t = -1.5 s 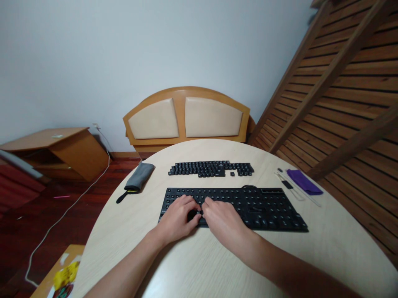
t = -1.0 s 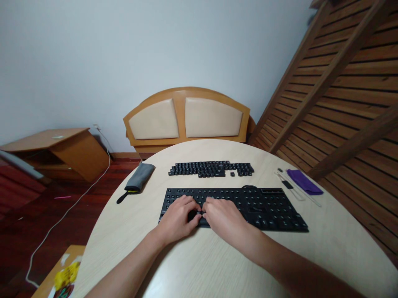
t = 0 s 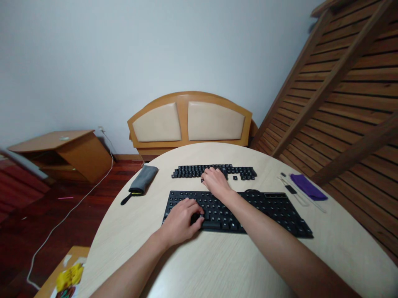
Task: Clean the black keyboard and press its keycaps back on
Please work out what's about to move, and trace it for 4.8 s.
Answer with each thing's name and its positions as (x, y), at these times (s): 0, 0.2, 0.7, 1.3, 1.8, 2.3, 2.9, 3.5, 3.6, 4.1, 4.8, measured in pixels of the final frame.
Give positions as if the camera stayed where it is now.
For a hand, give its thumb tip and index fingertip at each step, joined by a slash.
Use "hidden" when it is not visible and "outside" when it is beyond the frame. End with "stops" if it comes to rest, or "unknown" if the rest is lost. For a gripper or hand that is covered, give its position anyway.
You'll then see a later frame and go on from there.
small black keycap: (203, 180) (203, 187) (209, 210) (209, 211) (209, 212) (207, 215) hidden hidden hidden (206, 216) hidden
right hand: (204, 181)/(204, 180) (206, 188)/(205, 187) (210, 213)/(209, 215) (210, 213)/(209, 215) (210, 215)/(208, 216) (209, 214)/(208, 215) (210, 213)/(209, 215) (208, 213)/(206, 217) (210, 214)/(207, 216) (210, 216)/(208, 216) (207, 214)/(204, 185)

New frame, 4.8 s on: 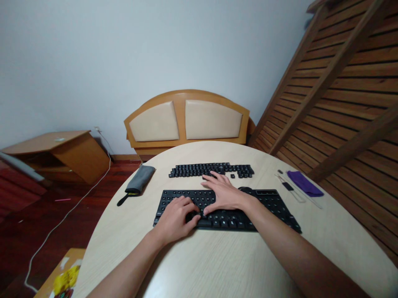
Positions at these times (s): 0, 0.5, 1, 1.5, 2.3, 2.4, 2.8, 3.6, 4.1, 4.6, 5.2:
small black keycap: (204, 178) (203, 180) (204, 182) (204, 189) (209, 211) (209, 212) (208, 214) (207, 215) (209, 212) (208, 215) hidden
right hand: (204, 213)/(201, 184) (200, 200)/(201, 186) (201, 194)/(202, 189) (204, 190)/(202, 190) (213, 216)/(208, 211) (212, 217)/(208, 212) (211, 219)/(208, 216) (212, 217)/(207, 218) (213, 212)/(208, 215) (213, 212)/(208, 215) (212, 209)/(210, 215)

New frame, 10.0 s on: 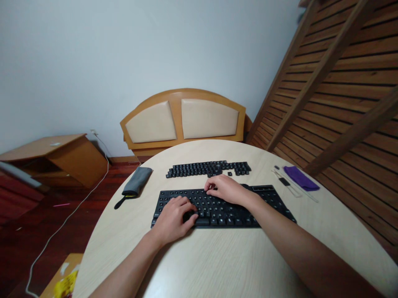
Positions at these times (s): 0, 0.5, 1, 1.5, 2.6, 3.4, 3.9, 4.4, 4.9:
small black keycap: (207, 190) (205, 189) (205, 193) (204, 210) hidden hidden hidden hidden hidden
right hand: (208, 193)/(205, 193) (208, 189)/(202, 190) (208, 196)/(203, 195) (209, 212)/(203, 212) (209, 208)/(207, 213) (208, 211)/(208, 214) (208, 210)/(207, 213) (207, 207)/(206, 210) (209, 184)/(207, 177)

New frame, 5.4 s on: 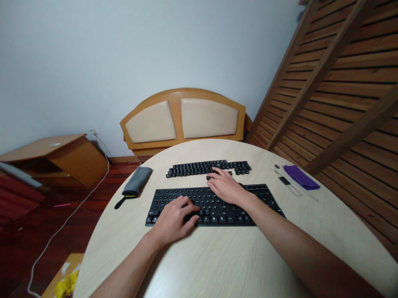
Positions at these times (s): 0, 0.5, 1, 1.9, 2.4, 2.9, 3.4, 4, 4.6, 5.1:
small black keycap: (208, 178) (209, 182) (209, 204) (210, 214) stops
right hand: (209, 183)/(208, 184) (211, 184)/(210, 186) (213, 206)/(208, 203) (215, 215)/(212, 216) (216, 213)/(211, 214) (215, 214)/(210, 213) (216, 213)/(213, 213) (215, 213)/(213, 214) (216, 209)/(212, 213) (216, 209)/(212, 213)

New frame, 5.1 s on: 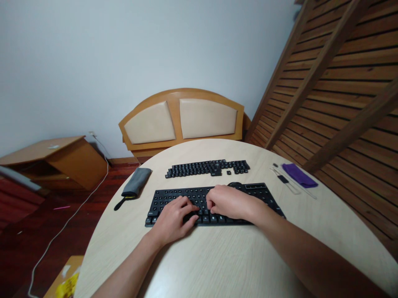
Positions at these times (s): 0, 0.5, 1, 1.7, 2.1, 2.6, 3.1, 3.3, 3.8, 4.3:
right hand: (215, 208)/(211, 213) (214, 208)/(210, 213) (212, 205)/(212, 212) (214, 209)/(210, 213) (214, 209)/(210, 213) (214, 210)/(209, 214) (214, 209)/(211, 214) (213, 204)/(211, 208) (220, 178)/(217, 173) (220, 179)/(218, 178)

